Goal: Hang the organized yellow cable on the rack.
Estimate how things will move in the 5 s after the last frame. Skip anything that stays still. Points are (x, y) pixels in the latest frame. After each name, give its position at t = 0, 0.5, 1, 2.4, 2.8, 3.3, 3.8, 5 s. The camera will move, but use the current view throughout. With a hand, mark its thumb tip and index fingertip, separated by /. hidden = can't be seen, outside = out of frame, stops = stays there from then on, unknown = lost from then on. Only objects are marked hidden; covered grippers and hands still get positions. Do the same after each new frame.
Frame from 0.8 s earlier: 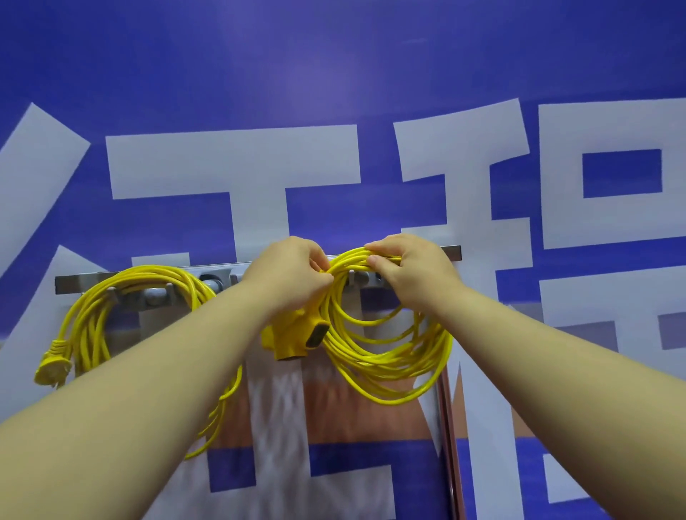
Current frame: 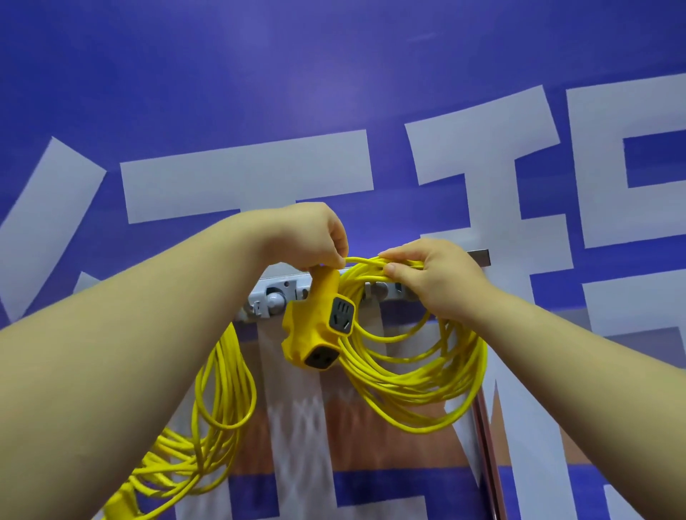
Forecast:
left hand: (344, 258)/(343, 255) (338, 246)/(343, 247) (341, 249)/(333, 257) (316, 297)/(290, 276) (331, 325)/(301, 322) (342, 319)/(344, 285) (346, 321)/(356, 278) (361, 279)/(349, 267)
right hand: (388, 259)/(381, 252) (388, 260)/(381, 251) (388, 261)/(382, 250) (388, 264)/(386, 250) (389, 264)/(386, 249) (374, 277)/(367, 270) (372, 266)/(368, 268) (369, 266)/(373, 267)

